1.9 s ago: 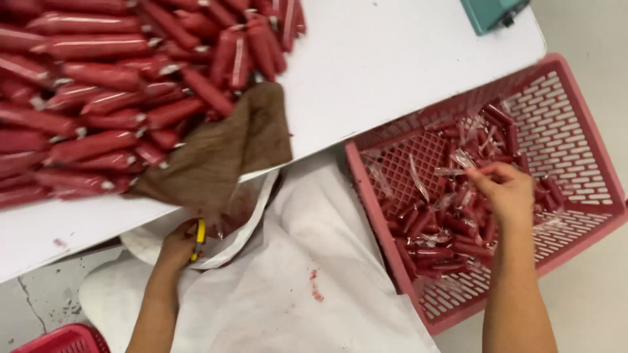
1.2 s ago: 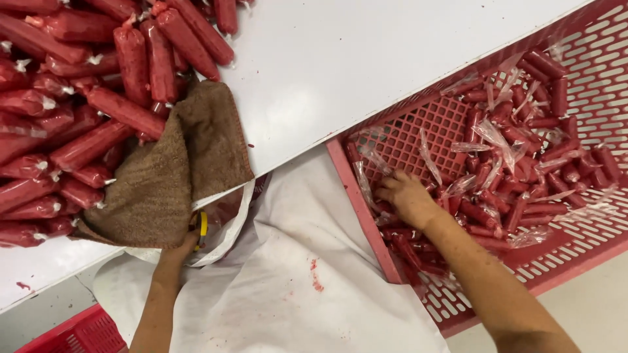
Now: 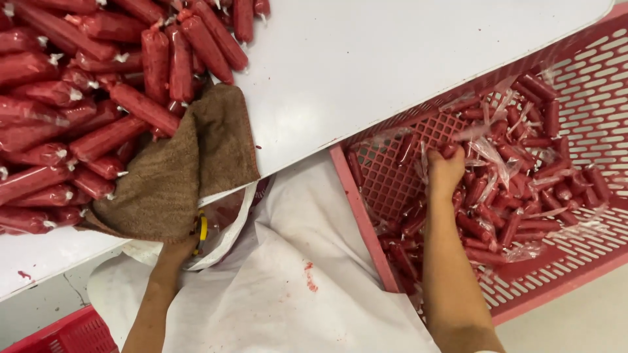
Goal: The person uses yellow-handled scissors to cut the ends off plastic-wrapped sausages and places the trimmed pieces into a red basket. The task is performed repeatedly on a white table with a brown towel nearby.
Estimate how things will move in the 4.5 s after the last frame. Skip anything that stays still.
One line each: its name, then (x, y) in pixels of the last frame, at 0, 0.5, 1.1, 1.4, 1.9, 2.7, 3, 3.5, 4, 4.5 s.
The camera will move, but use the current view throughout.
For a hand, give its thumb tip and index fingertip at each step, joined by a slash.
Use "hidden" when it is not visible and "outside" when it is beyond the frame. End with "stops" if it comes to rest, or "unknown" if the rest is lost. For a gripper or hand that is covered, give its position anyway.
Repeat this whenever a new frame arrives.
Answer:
yellow-handled scissors: (203, 227) (203, 229) (203, 229) (205, 228) (204, 229) (142, 285) (148, 338) (160, 312) (149, 326) (150, 318)
bunch of wrapped red sausages: (447, 152) (360, 161) (467, 198) (434, 197) (373, 173) (278, 253) (223, 218) (206, 241) (207, 238) (215, 230)
left hand: (205, 229)/(197, 241) (214, 232)/(203, 218) (209, 235)/(201, 225) (214, 232)/(205, 217) (205, 226)/(202, 217) (152, 303)/(151, 272) outside/(158, 320) (153, 336)/(166, 297) outside/(161, 311) (143, 351)/(154, 306)
right hand: (427, 152)/(437, 148) (350, 172)/(357, 155) (440, 205)/(458, 185) (419, 213)/(432, 201) (368, 176)/(377, 170) (281, 279)/(274, 234) (217, 233)/(219, 216) (206, 260)/(204, 236) (206, 258)/(202, 233) (220, 250)/(214, 227)

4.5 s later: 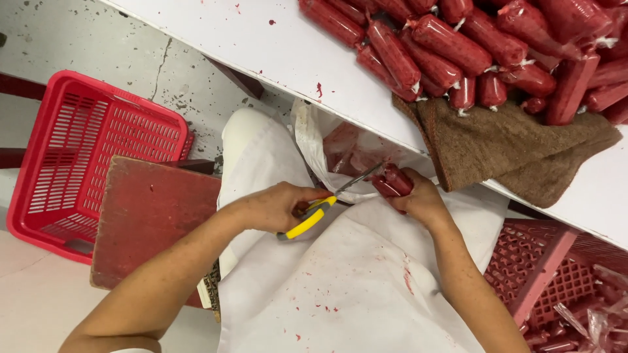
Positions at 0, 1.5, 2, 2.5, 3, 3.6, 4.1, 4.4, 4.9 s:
yellow-handled scissors: (325, 205) (344, 171) (344, 168) (344, 166) (342, 172) (366, 174) (352, 171) (353, 173) (363, 176)
bunch of wrapped red sausages: (392, 182) (539, 237) outside hidden hidden hidden hidden hidden hidden
bunch of wrapped red sausages: hidden hidden hidden hidden hidden (534, 330) (564, 278) (563, 279) outside
left hand: (305, 226)/(328, 198) (342, 189)/(350, 160) unknown
right hand: (383, 201)/(390, 178) (541, 267)/(540, 209) outside outside (602, 349)/(602, 349) (514, 328)/(539, 334) (537, 278)/(586, 276) (537, 276)/(579, 279) outside

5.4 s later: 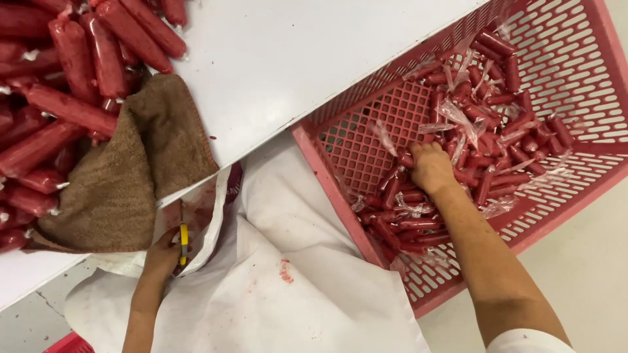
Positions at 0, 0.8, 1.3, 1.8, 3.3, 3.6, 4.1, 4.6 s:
yellow-handled scissors: (184, 236) (182, 238) (169, 239) (119, 293) (134, 326) (138, 318) (148, 319) (143, 318)
bunch of wrapped red sausages: (414, 157) (391, 203) (429, 196) (296, 220) (198, 214) (193, 220) (195, 217) (191, 220)
left hand: (191, 236)/(183, 229) (188, 240)/(180, 232) (176, 247)/(172, 228) (132, 306)/(125, 281) outside/(144, 307) (138, 343)/(149, 297) (152, 344)/(155, 299) (145, 343)/(151, 298)
right hand: (417, 166)/(414, 152) (401, 218)/(384, 190) (429, 214)/(423, 188) (300, 242)/(292, 212) (206, 228)/(203, 212) (203, 228)/(199, 213) (206, 221)/(198, 211) (201, 219)/(190, 213)

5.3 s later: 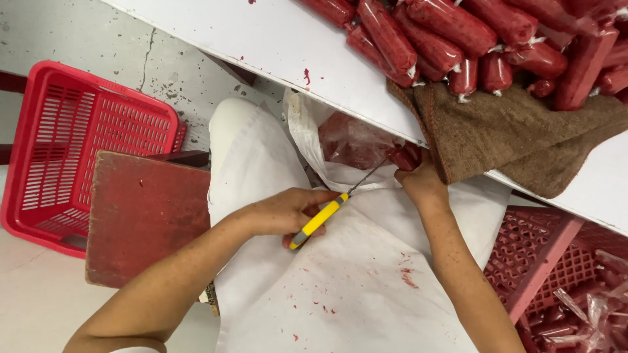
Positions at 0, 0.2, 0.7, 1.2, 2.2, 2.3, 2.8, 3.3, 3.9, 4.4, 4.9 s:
yellow-handled scissors: (334, 206) (341, 198) (323, 182) (342, 162) (330, 155) (337, 157) (344, 159) (367, 176) (363, 172) (364, 173) (354, 168)
bunch of wrapped red sausages: (404, 157) (398, 158) (395, 193) outside hidden hidden hidden hidden hidden hidden hidden
left hand: (326, 229)/(338, 198) (336, 218)/(346, 188) (326, 199)/(332, 164) (341, 163)/(349, 161) (329, 165)/(338, 148) (334, 167)/(344, 148) (343, 172)/(347, 152) (368, 185)/(370, 166) (361, 178)/(365, 163) (365, 179)/(367, 163) (360, 174)/(351, 157)
right hand: (398, 173)/(410, 160) (394, 173)/(404, 161) (398, 207)/(400, 183) outside outside outside outside outside (517, 312)/(512, 289) (540, 341)/(540, 314) (568, 345)/(574, 335)

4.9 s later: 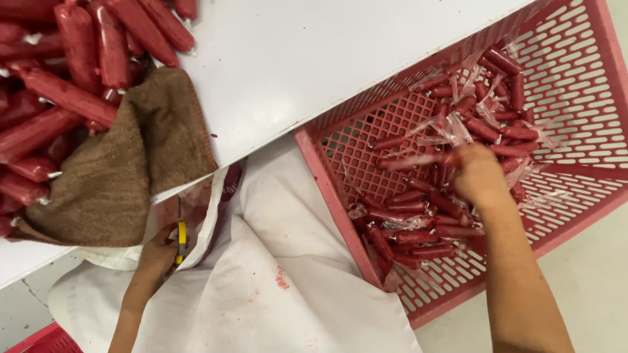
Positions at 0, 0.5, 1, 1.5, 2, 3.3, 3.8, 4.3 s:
yellow-handled scissors: (182, 234) (184, 233) (182, 236) (181, 232) (184, 234) (181, 225) (154, 245) (120, 279)
bunch of wrapped red sausages: (453, 158) (406, 158) (403, 142) (458, 146) (556, 133) hidden hidden hidden
left hand: (186, 235)/(176, 227) (185, 234)/(179, 226) (178, 240)/(181, 224) (181, 238)/(182, 223) (182, 238)/(182, 224) (191, 229)/(184, 219) (161, 247)/(157, 236) (124, 294)/(133, 272)
right hand: (448, 180)/(447, 167) (398, 164)/(405, 152) (385, 134)/(405, 137) (445, 160)/(449, 142) (534, 150)/(551, 138) unknown

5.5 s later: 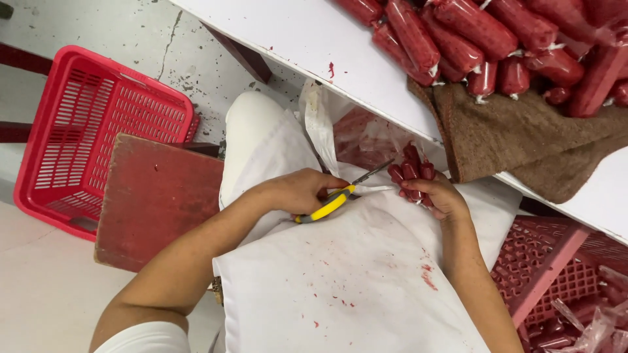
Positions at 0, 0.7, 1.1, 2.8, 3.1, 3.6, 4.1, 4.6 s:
yellow-handled scissors: (341, 196) (353, 192) (355, 193) (354, 131) (354, 132) (352, 139) (358, 156) (359, 151)
bunch of wrapped red sausages: (412, 175) (408, 182) (401, 182) outside hidden hidden hidden hidden
left hand: (328, 215)/(349, 189) (336, 212)/(357, 183) (339, 212)/(361, 187) (351, 138)/(356, 121) (351, 141)/(356, 127) (353, 154)/(351, 138) (353, 168)/(361, 142) (351, 160)/(362, 141)
right hand: (400, 184)/(405, 175) (398, 190)/(394, 177) (393, 198)/(396, 182) outside unknown

